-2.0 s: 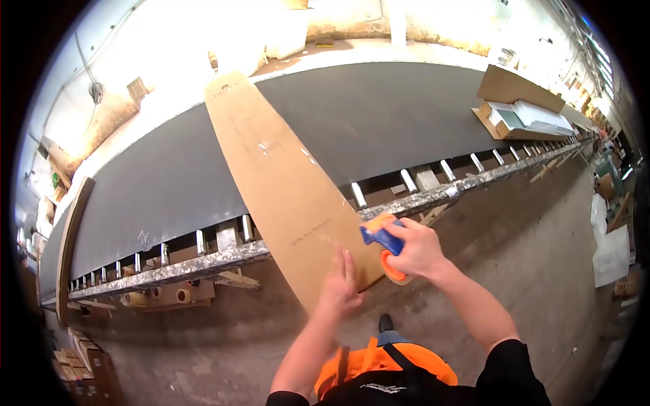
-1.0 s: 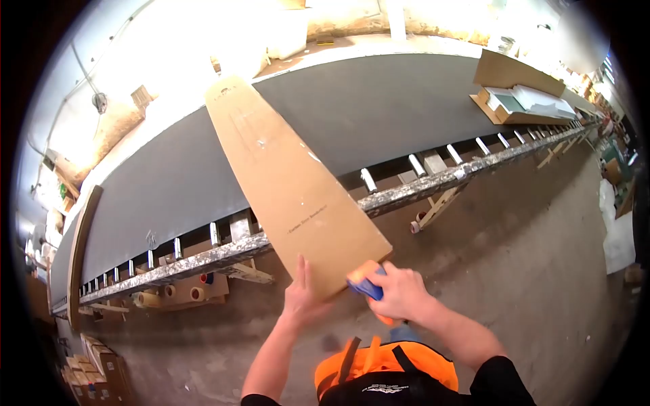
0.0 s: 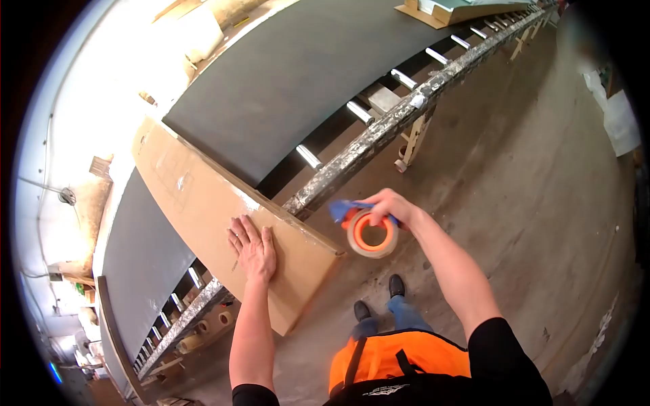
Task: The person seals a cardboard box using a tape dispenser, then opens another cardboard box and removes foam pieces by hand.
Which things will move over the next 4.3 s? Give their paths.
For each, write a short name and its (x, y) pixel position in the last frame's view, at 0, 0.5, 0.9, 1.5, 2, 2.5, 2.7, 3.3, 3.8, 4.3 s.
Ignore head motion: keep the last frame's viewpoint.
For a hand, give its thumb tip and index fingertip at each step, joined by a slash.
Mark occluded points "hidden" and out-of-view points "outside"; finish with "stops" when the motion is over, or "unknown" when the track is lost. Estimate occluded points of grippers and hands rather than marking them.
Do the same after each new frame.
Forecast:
long closed cardboard box: (223, 221) (223, 234) (227, 265) (235, 282) (237, 299) (213, 253) (206, 257) (178, 271) (148, 281) (164, 189)
orange and blue tape dispenser: (368, 227) (318, 335) (277, 370) (294, 346) (290, 372) (298, 314) (301, 350) (341, 342) (294, 371) (298, 367)
left hand: (265, 228)/(241, 216) (342, 278)/(350, 262) (332, 269)/(325, 267) (325, 271)/(319, 265) (304, 304)/(306, 297) (280, 316)/(273, 292) (283, 317)/(285, 311) (271, 324)/(268, 327) (226, 362)/(221, 366) (171, 330)/(170, 329)
right hand: (378, 230)/(353, 219) (322, 337)/(320, 309) (278, 372)/(286, 350) (301, 358)/(308, 335) (292, 378)/(288, 358) (306, 314)/(285, 303) (306, 360)/(293, 348) (344, 351)/(343, 323) (303, 381)/(291, 359) (304, 377)/(298, 355)

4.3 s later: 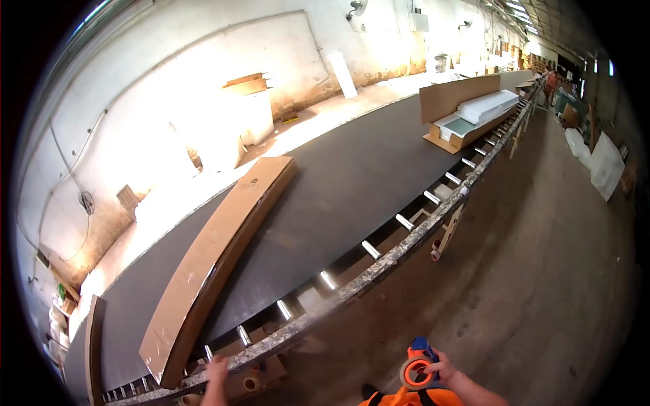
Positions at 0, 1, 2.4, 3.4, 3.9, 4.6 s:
orange and blue tape dispenser: (418, 364) (526, 254) (553, 187) (535, 124) hidden hidden
stack of white foam sheets: (487, 105) (487, 105) (490, 90) (499, 62) (528, 84) (556, 110)
left hand: (228, 361)/(224, 361) (472, 237)/(464, 235) (475, 88)/(470, 92) (507, 90)/(502, 88) unknown
right hand: (427, 371)/(417, 354) (530, 257)/(529, 252) (553, 188)/(556, 187) (536, 124)/(536, 125) unknown

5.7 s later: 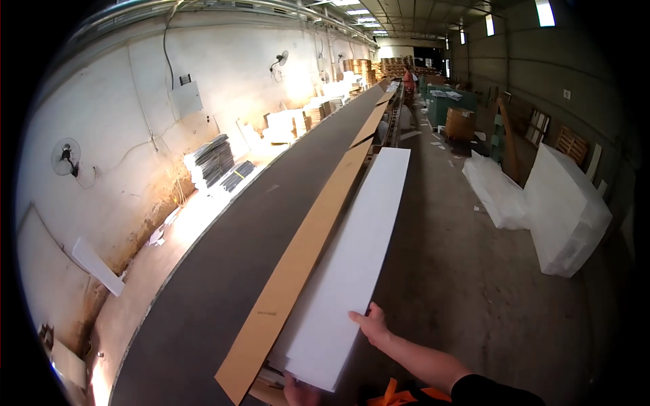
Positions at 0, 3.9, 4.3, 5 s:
stack of white foam sheets: (350, 264) (256, 361) (256, 361) hidden

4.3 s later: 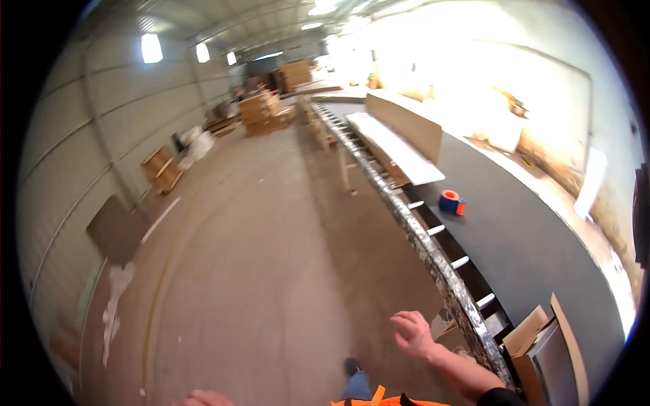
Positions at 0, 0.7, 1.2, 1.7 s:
long white foam sheet: (394, 147) (394, 147) (386, 138) (383, 123)

